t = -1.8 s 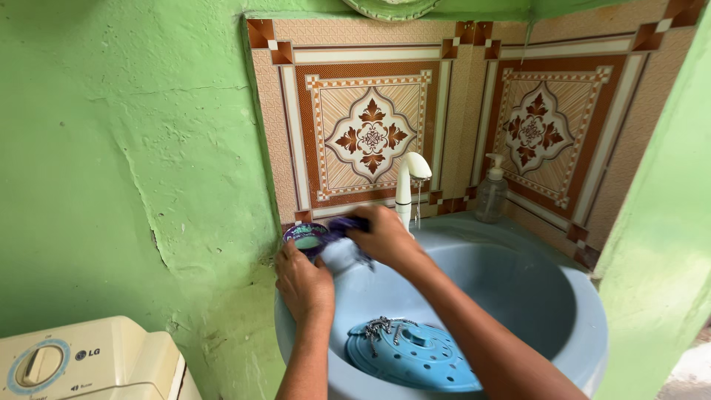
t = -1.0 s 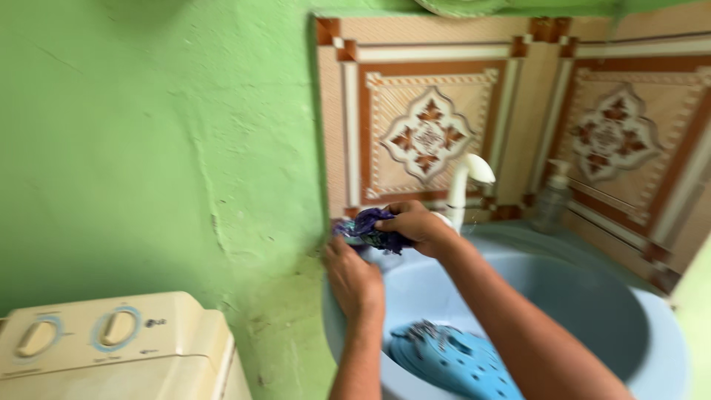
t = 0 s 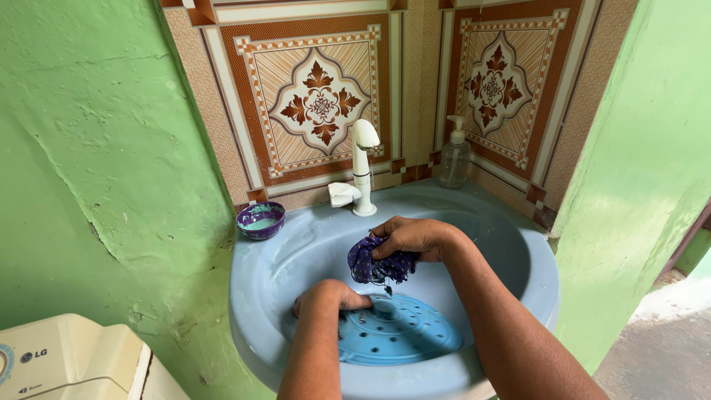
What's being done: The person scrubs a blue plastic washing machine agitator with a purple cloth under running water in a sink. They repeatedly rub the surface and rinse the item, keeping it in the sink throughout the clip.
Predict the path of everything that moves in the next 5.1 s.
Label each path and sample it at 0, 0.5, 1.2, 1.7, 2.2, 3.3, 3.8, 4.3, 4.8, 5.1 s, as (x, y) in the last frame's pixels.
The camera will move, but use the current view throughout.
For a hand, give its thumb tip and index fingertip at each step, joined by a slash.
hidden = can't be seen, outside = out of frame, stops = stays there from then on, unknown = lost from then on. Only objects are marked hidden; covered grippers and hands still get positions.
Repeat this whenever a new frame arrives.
blue perforated plastic agitator disc: (391, 330) (398, 328) (374, 291) (341, 289) (344, 279) (322, 289) (436, 301) (492, 292) (462, 277) (466, 255)
purple cloth: (379, 261) (396, 287) (380, 247) (326, 222) (310, 230) (416, 229) (457, 188) (457, 179) (443, 179) (396, 217)
left hand: (379, 307)/(341, 305) (350, 311)/(342, 318) (328, 236)/(333, 242) (328, 257)/(332, 230) (324, 256)/(327, 225) (353, 263)/(363, 225) (377, 272)/(391, 261) (413, 244)/(424, 238) (418, 242)/(420, 225) (406, 231)/(413, 213)
right hand: (375, 257)/(364, 249) (389, 298)/(381, 290) (381, 265)/(364, 247) (326, 228)/(313, 204) (342, 246)/(311, 220) (394, 201)/(384, 214) (451, 184)/(454, 183) (459, 174)/(460, 175) (445, 174)/(443, 174) (410, 216)/(399, 190)

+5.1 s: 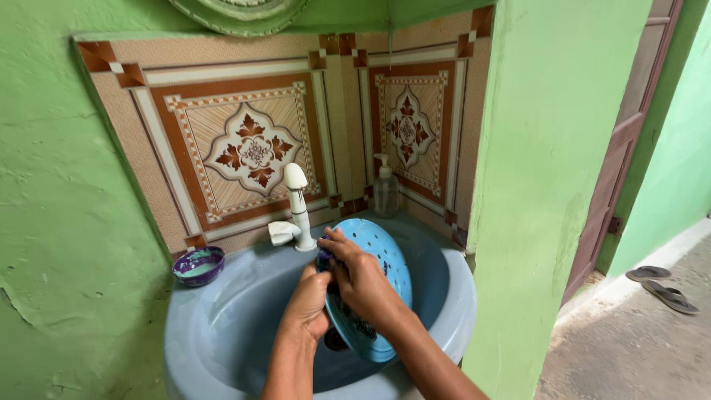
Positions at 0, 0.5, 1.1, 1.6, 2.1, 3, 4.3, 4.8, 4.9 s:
blue perforated plastic agitator disc: (370, 289) (369, 285) (372, 283) (372, 280) (368, 284) (362, 293) (354, 303) (358, 305) (358, 297)
purple cloth: (327, 259) (371, 226) (349, 233) (333, 242) (354, 210) hidden (378, 233) (337, 226) (357, 215)
left hand: (340, 270)/(346, 252) (353, 276)/(357, 240) (349, 277)/(355, 239) (346, 275)/(352, 235) (347, 280)/(355, 241) (340, 277)/(346, 250) (331, 286)/(340, 255) (341, 279)/(352, 249) (339, 279)/(347, 247)
right hand: (339, 256)/(327, 234) (374, 231)/(372, 218) (356, 231)/(350, 205) (348, 251)/(339, 220) (361, 226)/(357, 196) (366, 235)/(351, 204) (381, 228)/(386, 222) (342, 234)/(334, 218) (365, 218)/(368, 202)

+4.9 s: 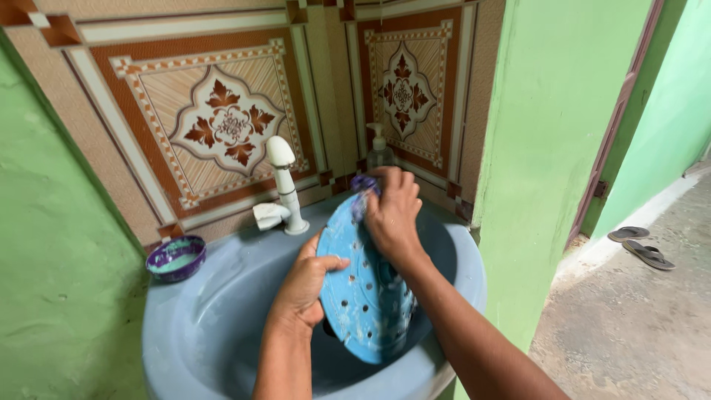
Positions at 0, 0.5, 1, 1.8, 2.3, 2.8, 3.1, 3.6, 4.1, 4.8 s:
blue perforated plastic agitator disc: (367, 280) (353, 262) (352, 269) (365, 269) (362, 273) (363, 289) (363, 282) (353, 264) (347, 256) (364, 276)
purple cloth: (363, 191) (339, 237) (369, 216) (314, 226) (384, 207) (332, 215) (344, 197) (352, 214) (361, 207) (388, 202)
left hand: (346, 261)/(353, 226) (326, 244)/(326, 213) (330, 248)/(330, 215) (335, 248)/(331, 217) (337, 251)/(339, 219) (346, 253)/(353, 238) (342, 244)/(344, 226) (326, 233)/(332, 217) (318, 229)/(322, 212) (364, 249)/(363, 228)
right hand: (372, 194)/(376, 176) (356, 254)/(346, 239) (373, 223)/(369, 199) (345, 247)/(315, 216) (384, 204)/(373, 221) (353, 229)/(334, 204) (361, 216)/(349, 195) (373, 230)/(357, 222) (368, 222)/(371, 208) (379, 197)/(390, 195)

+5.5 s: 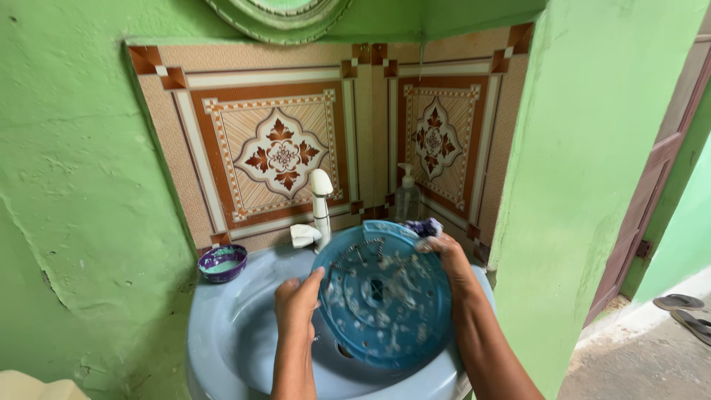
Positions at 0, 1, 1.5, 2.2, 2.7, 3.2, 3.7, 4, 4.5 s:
blue perforated plastic agitator disc: (383, 293) (315, 312) (294, 318) (301, 316) (294, 308) (289, 314) (309, 319) (306, 325) (321, 317)
purple cloth: (423, 229) (266, 272) (250, 262) (239, 266) (251, 353) (275, 359) (247, 284) (283, 269) (266, 279)
left hand: (320, 270)/(311, 282) (270, 314)/(275, 293) (252, 317)/(251, 291) (257, 315)/(258, 287) (231, 305)/(240, 293) (228, 301)/(244, 291) (245, 303)/(258, 283) (246, 301)/(263, 286) (270, 329)/(272, 289)
right hand: (422, 246)/(417, 241) (288, 297)/(273, 276) (266, 282)/(243, 261) (274, 288)/(249, 270) (263, 356)/(252, 340) (279, 382)/(276, 358) (270, 303)/(257, 283) (293, 281)/(276, 251) (276, 292)/(267, 272)

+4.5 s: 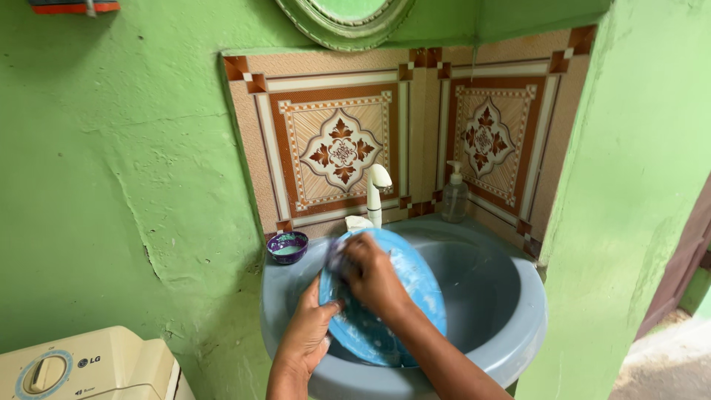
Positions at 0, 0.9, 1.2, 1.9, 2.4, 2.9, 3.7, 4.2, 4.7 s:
blue perforated plastic agitator disc: (383, 298) (387, 299) (389, 300) (389, 303) (430, 290) (422, 296) (420, 306) (420, 296) (403, 293)
purple cloth: (339, 258) (334, 266) (335, 271) (386, 243) (410, 232) (405, 230) (396, 246) (382, 274) (400, 274)
left hand: (339, 304)/(338, 270) (335, 298)/(343, 278) (335, 297)/(339, 275) (339, 294)/(344, 274) (380, 288)/(378, 269) (379, 270)/(383, 259) (377, 270)/(383, 255) (367, 268)/(376, 250) (361, 261)/(366, 246)
right hand: (347, 270)/(340, 252) (347, 273)/(340, 260) (348, 274)/(342, 261) (398, 244)/(398, 230) (420, 246)/(418, 225) (408, 246)/(403, 228) (398, 252)/(396, 237) (392, 279)/(381, 263) (408, 282)/(397, 268)

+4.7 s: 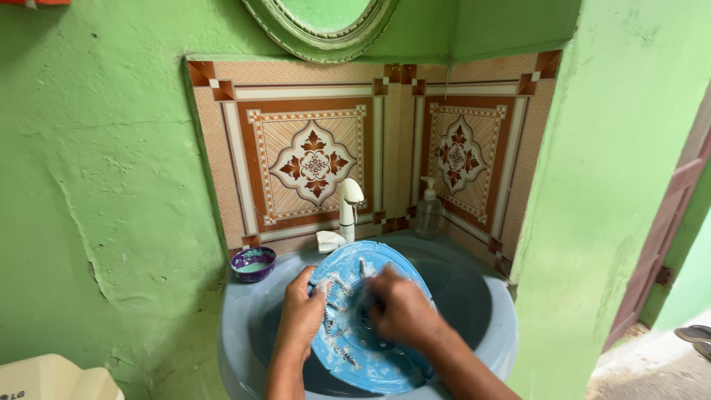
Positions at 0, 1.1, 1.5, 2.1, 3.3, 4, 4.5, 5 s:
blue perforated plastic agitator disc: (371, 318) (382, 332) (378, 327) (384, 313) (379, 331) (381, 321) (380, 315) (374, 315)
purple cloth: (369, 298) (338, 289) (391, 272) (416, 255) (352, 278) (409, 260) (393, 262) (354, 267)
left hand: (328, 285)/(334, 268) (336, 292)/(342, 276) (340, 292)/(347, 279) (346, 282)/(350, 269) (349, 293)/(353, 279) (347, 288)/(352, 275) stops
right hand: (377, 307)/(366, 291) (362, 296)/(346, 274) (401, 274)/(395, 253) (424, 260)/(421, 239) (371, 293)/(358, 263) (417, 264)/(429, 238) (398, 272)/(399, 252) (358, 293)/(354, 281)

